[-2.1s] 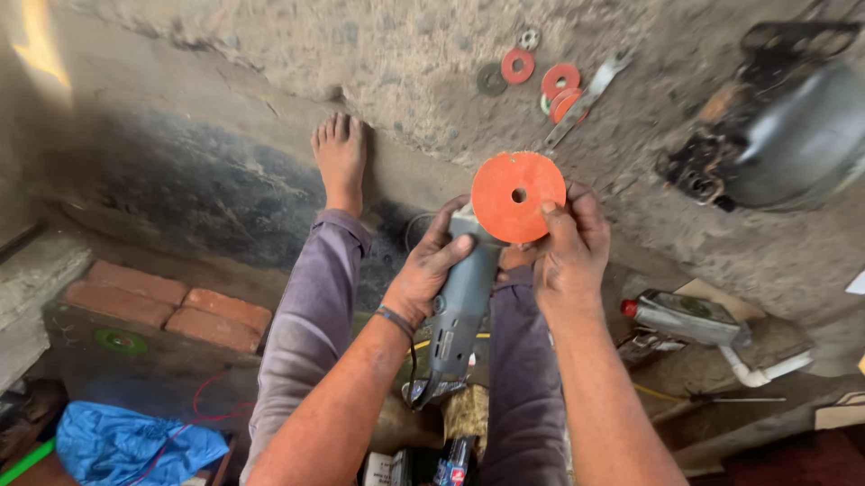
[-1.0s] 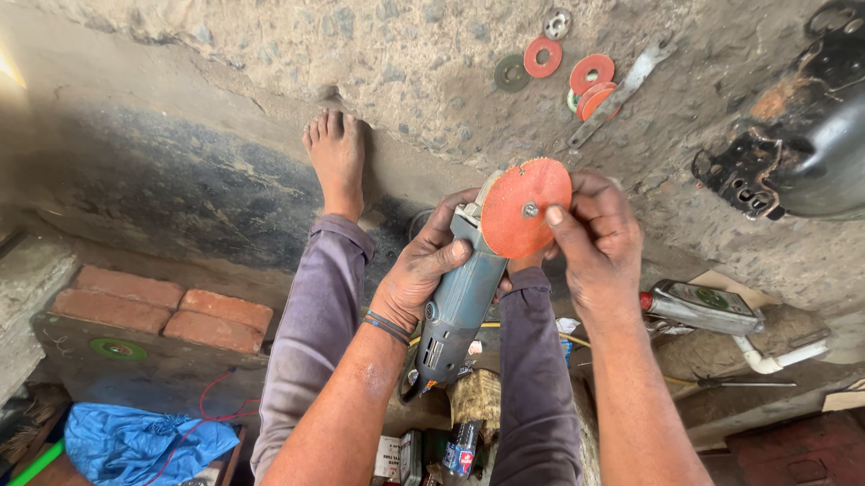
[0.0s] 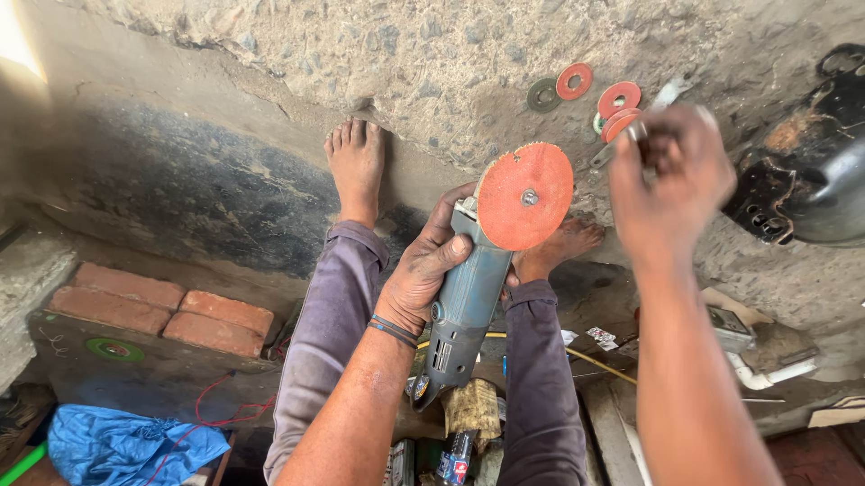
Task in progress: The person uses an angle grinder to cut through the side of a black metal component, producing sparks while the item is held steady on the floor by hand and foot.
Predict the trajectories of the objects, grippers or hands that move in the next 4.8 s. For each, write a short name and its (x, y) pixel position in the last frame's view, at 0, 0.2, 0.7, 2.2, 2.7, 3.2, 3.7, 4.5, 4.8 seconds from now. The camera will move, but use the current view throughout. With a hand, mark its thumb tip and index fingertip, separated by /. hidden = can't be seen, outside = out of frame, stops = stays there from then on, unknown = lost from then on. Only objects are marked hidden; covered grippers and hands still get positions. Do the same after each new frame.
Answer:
round metal lock nut: (637, 132) (620, 229) (554, 218) (541, 214) (537, 209) (537, 207) (539, 214) (537, 200) (523, 200)
flat metal grinder spanner: (646, 117) (646, 117) (646, 117) (646, 117) (653, 133) (598, 229) (605, 209) (571, 202) (545, 210)
left hand: (460, 244)/(481, 186) (468, 246)/(489, 187) (472, 254)/(495, 194) (467, 255)/(489, 195) (468, 249)/(484, 192) (467, 248)/(484, 192) (467, 254)/(485, 196) (471, 241)/(481, 190) (482, 252)/(471, 195)
right hand: (631, 138)/(639, 131) (603, 205)/(635, 187) (539, 229)/(554, 225) (633, 146)/(649, 154) (631, 139)/(647, 140) (583, 241)/(597, 221) (604, 225)/(608, 208) (555, 215)/(591, 214) (533, 215)/(551, 221)

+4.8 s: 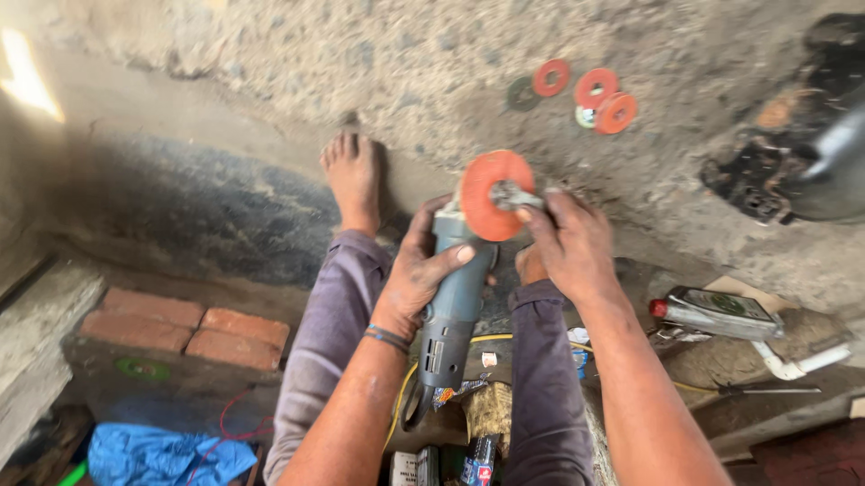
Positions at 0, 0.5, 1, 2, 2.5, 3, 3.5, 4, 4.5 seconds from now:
blue-grey angle grinder: (456, 290) (454, 279) (567, 386) (700, 347) (733, 327) (775, 323) (730, 326) (746, 313) (749, 310)
large orange cutting disc: (496, 194) (466, 175) (619, 285) (783, 306) (799, 258) (825, 254) (765, 261) (776, 239) (776, 241)
round metal lock nut: (504, 196) (469, 175) (620, 286) (783, 303) (793, 256) (817, 253) (760, 259) (771, 238) (772, 239)
flat metal grinder spanner: (534, 204) (589, 57) stops
black metal compressor shell: (803, 142) (803, 142) (803, 142) (803, 142) (803, 142) (803, 142) (848, 103) outside outside
left hand: (472, 251)/(459, 197) (464, 245)/(460, 207) (597, 362)/(607, 319) (622, 397)/(614, 358) (695, 405)/(657, 326) (786, 206)/(790, 129) (720, 147)/(762, 85) (668, 396)/(658, 362) (584, 316)/(580, 296)
right hand: (522, 210)/(543, 215) (577, 183)/(589, 175) (610, 410)/(531, 360) (741, 346)/(720, 324) (749, 311)/(752, 297) (762, 307)/(776, 289) (717, 314)/(720, 296) (727, 296)/(743, 282) (729, 299)/(743, 284)

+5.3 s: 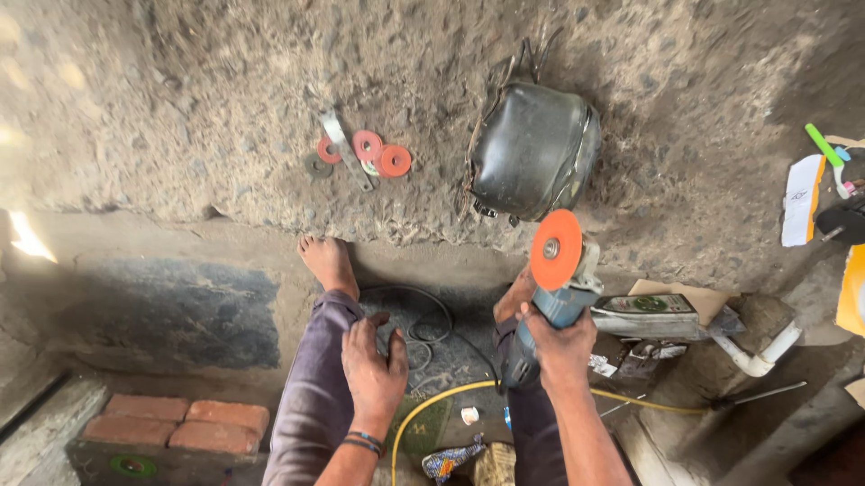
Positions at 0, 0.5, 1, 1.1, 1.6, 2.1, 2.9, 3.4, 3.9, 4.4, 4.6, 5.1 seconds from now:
blue-grey angle grinder: (547, 317) (527, 351) (516, 374) (518, 377) (510, 380) (509, 376) (510, 381) (509, 380) (530, 372) (630, 360) (670, 336) (629, 262)
large orange cutting disc: (556, 250) (561, 285) (562, 295) (562, 301) (551, 309) (543, 307) (546, 308) (546, 305) (573, 291) (699, 262) (764, 233) (657, 172)
round metal lock nut: (551, 248) (559, 282) (561, 292) (561, 298) (550, 307) (542, 304) (545, 305) (543, 302) (571, 288) (698, 258) (763, 229) (653, 168)
left hand: (395, 333)/(384, 319) (464, 410)/(479, 372) (458, 445)/(456, 383) (412, 424)/(406, 380) (346, 422)/(327, 380) (340, 411)/(323, 374) (336, 416)/(322, 380) (335, 421)/(324, 382) (435, 419)/(436, 383) (560, 442)/(565, 383) (591, 421)/(580, 356) (619, 343)/(576, 298)
right hand: (526, 307)/(547, 290) (516, 341)/(510, 338) (518, 351)/(512, 343) (517, 355)/(514, 348) (512, 361)/(507, 351) (507, 362)/(503, 352) (510, 363)/(506, 352) (508, 360)/(506, 349) (532, 355)/(523, 335) (651, 343)/(622, 325) (702, 313)/(668, 292) (615, 248)/(619, 242)

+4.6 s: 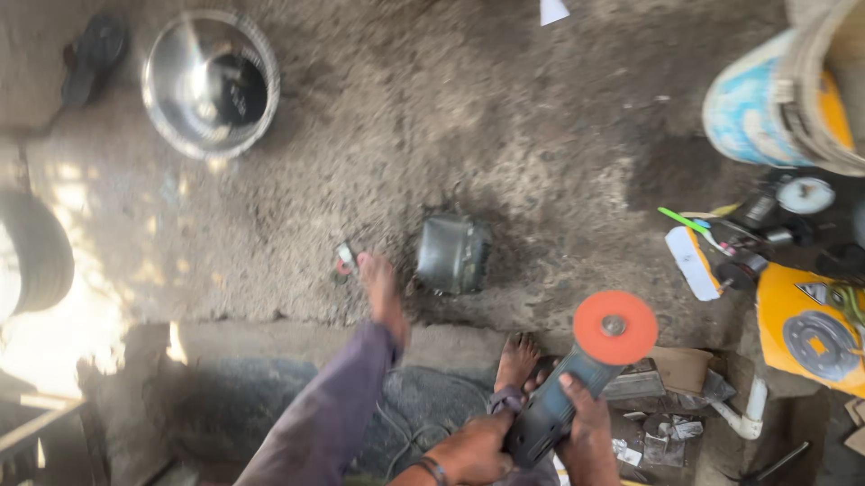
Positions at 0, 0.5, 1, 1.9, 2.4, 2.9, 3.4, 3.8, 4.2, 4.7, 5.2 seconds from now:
blue-grey angle grinder: (561, 401) (551, 350) (532, 330) (530, 327) (529, 326) (529, 326) (532, 321) (531, 319) (533, 322) (534, 322) (527, 328)
large orange cutting disc: (615, 328) (566, 287) (526, 279) (518, 283) (516, 282) (515, 283) (518, 277) (517, 276) (518, 278) (519, 279) (511, 286)
round metal lock nut: (614, 325) (563, 285) (523, 278) (515, 283) (513, 282) (513, 283) (515, 277) (515, 275) (515, 278) (517, 278) (509, 287)
left hand: (509, 464)/(510, 418) (544, 412)/(519, 379) (543, 381)/(512, 375) (546, 375)/(516, 375) stops
right hand: (565, 381)/(557, 369) (535, 340)/(545, 337) (512, 324)/(523, 326) (507, 323)/(521, 325) (506, 322)/(520, 326) (507, 324)/(520, 326) (507, 316)/(520, 319) (507, 315)/(520, 319) (508, 319)/(522, 320) (509, 317)/(521, 319) (505, 328)/(520, 328)

